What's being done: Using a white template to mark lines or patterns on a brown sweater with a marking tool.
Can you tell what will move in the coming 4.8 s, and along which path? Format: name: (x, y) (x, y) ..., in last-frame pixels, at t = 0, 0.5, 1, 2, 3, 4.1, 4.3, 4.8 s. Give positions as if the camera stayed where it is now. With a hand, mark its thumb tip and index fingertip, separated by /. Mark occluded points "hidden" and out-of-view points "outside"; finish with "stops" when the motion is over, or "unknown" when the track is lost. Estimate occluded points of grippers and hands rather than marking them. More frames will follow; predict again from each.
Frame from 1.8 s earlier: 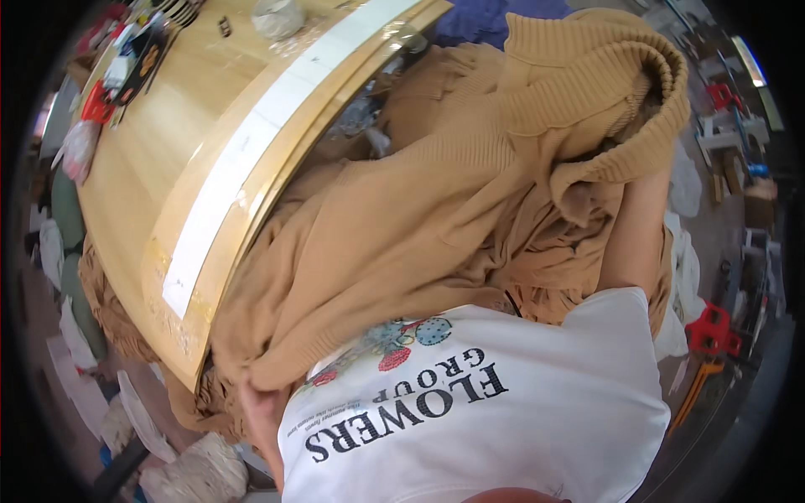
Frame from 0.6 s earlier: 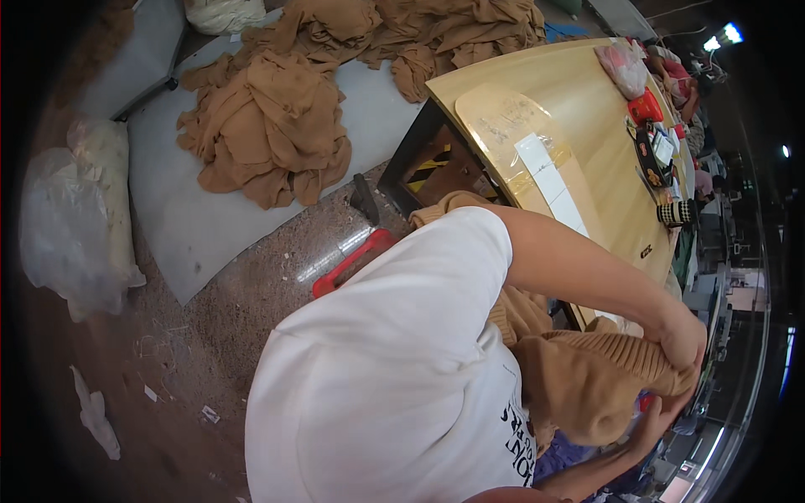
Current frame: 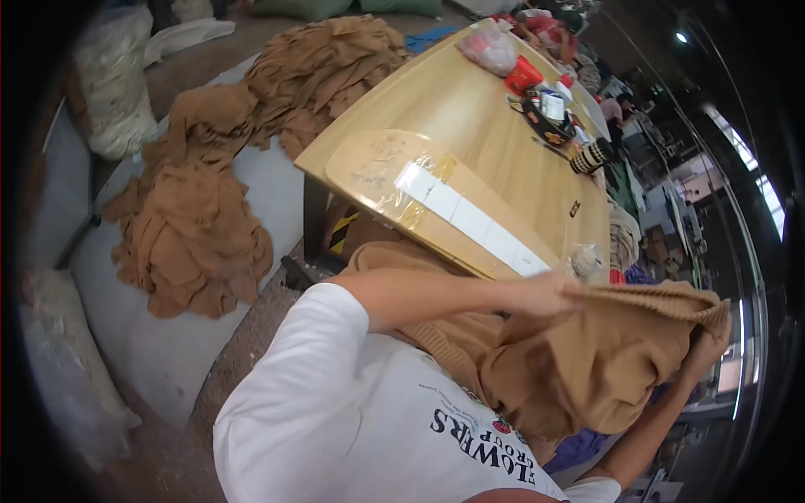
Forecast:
brown knit sweater: (591, 358) (544, 296) (447, 326) (464, 298) (476, 289) stops
left hand: (582, 308)/(583, 307) (468, 201)/(470, 200) (423, 272)/(436, 223) (428, 220)/(422, 219) (444, 179)/(446, 171) (548, 326)/(557, 306) stops
right hand: (711, 317)/(718, 302) (666, 298)/(671, 283) (471, 258)/(466, 238) (593, 338)/(598, 337) (558, 299)/(559, 302) (595, 272)/(602, 262) (595, 259)/(597, 256) (610, 260)/(606, 263)

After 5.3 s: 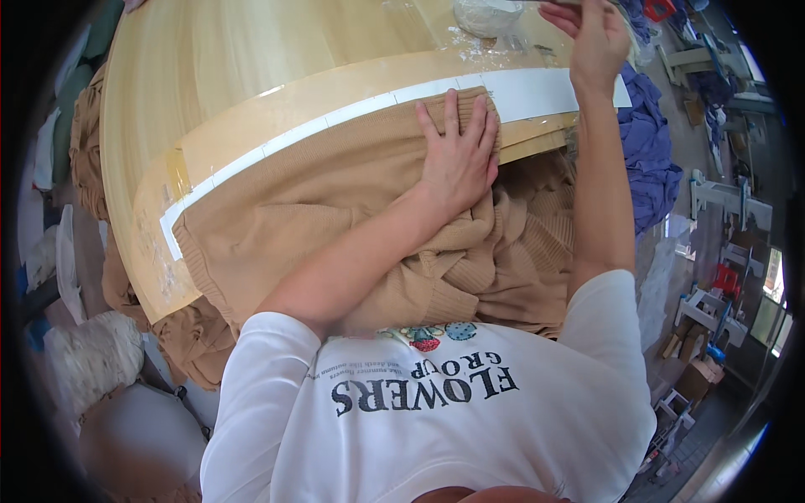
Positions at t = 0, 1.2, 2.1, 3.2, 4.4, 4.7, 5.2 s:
brown knit sweater: (340, 201) (318, 224) (314, 226) (221, 319) (157, 177) (264, 136) (101, 131)
thin marking tool: (551, 3) (375, 112) (218, 177) hidden (254, 172) (467, 70) hidden
left hand: (488, 157)/(486, 113) (473, 141)/(481, 109) (508, 138)/(496, 101) (255, 316)/(250, 297) (266, 292)/(237, 241) unknown
right hand: outside (376, 112)/(378, 103) (216, 184)/(215, 175) (144, 91)/(117, 90) (276, 286)/(284, 303) (416, 146)/(430, 124) unknown

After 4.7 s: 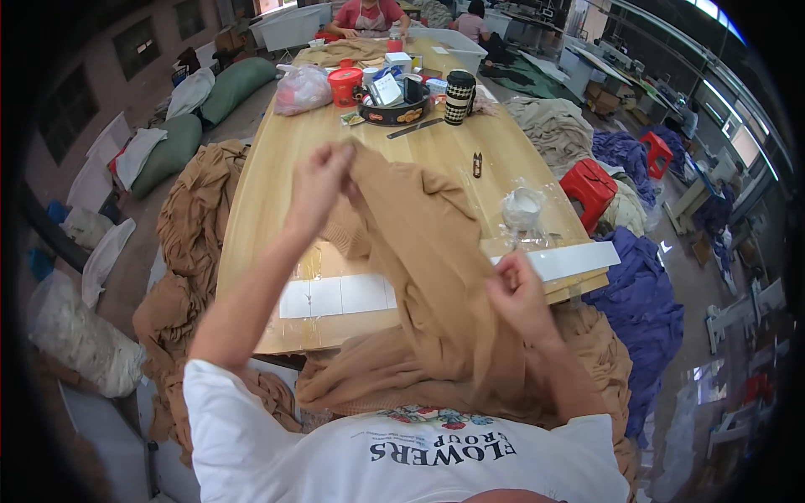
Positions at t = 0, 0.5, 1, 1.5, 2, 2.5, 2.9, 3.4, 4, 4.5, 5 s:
brown knit sweater: (428, 251) (370, 199) (354, 130) (379, 230) (389, 215) (372, 254) (373, 254) (374, 257) (399, 250) stops
thin marking tool: (513, 243) (419, 122) hidden hidden hidden (517, 248) (516, 248) (516, 249) (519, 250) (580, 242) (535, 202)
left hand: (338, 145)/(343, 157) (407, 142)/(408, 140) (250, 28)/(250, 27) (292, 258)/(292, 255) (297, 191)/(295, 188) (292, 292)/(290, 276) (294, 299)/(294, 282) (291, 301)/(289, 287) (477, 361)/(475, 361) (502, 291)/(513, 284) (521, 314)/(514, 288)
right hand: (488, 279)/(496, 268) (394, 159)/(407, 134) (503, 94)/(506, 91) (492, 275)/(491, 263) (514, 190)/(513, 185) (515, 272)/(505, 261) (514, 272)/(503, 261) (515, 275)/(504, 263) (518, 280)/(512, 272) (561, 262)/(565, 243) (541, 199)/(541, 197)

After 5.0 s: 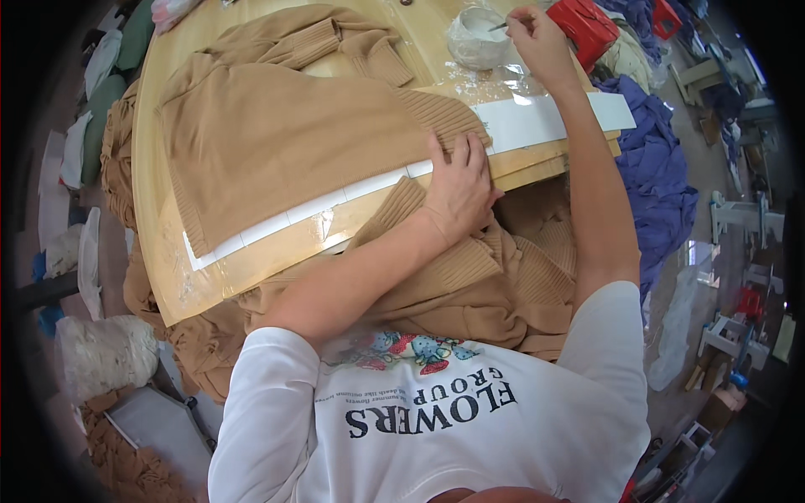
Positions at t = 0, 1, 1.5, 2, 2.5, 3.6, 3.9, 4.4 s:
brown knit sweater: (302, 126) (297, 141) (303, 135) (306, 137) (303, 138) (258, 115) (292, 101) (132, 313)
brown knit sweater: (447, 283) (447, 283) (447, 283) (447, 283) (447, 283) (447, 283) (447, 283) (326, 291)
thin marking tool: (502, 25) (513, 127) (438, 139) (366, 145) (306, 169) hidden hidden hidden
left hand: (493, 190)/(479, 151) (500, 197)/(502, 153) (515, 196)/(508, 153) (480, 160)/(489, 135) (518, 172)/(516, 145) (377, 95)/(363, 33) (217, 88)/(200, 84) (119, 319)/(118, 321)
right hand: (511, 20)/(512, 18) (511, 121)/(514, 120) (428, 138)/(431, 138) (344, 155)/(351, 150) (289, 182)/(290, 176) outside (463, 42)/outside (359, 286)/(329, 263)

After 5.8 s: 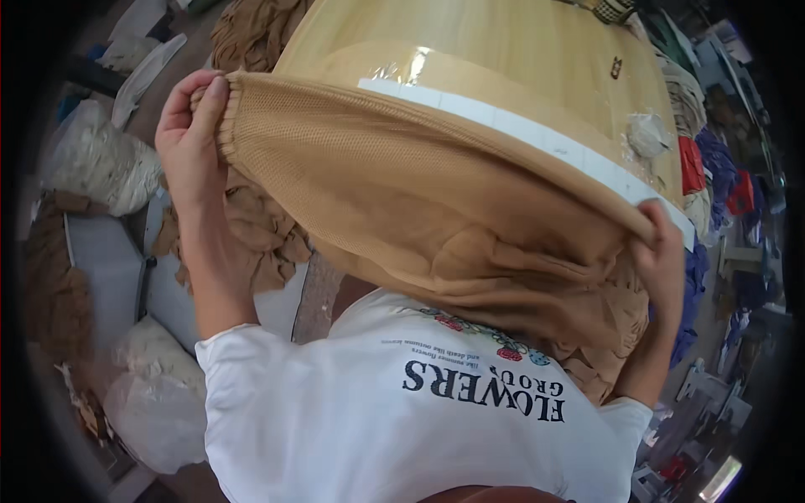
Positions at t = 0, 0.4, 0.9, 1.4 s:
brown knit sweater: (453, 214) (475, 222) (480, 222) (464, 217)
left hand: (232, 78)/(234, 67) (374, 112)/(372, 110) (385, 107)/(378, 107) (597, 215)/(606, 199)
right hand: (627, 231)/(627, 212) (646, 199)/(642, 199) (626, 191)/(626, 204) (616, 201)/(614, 211)

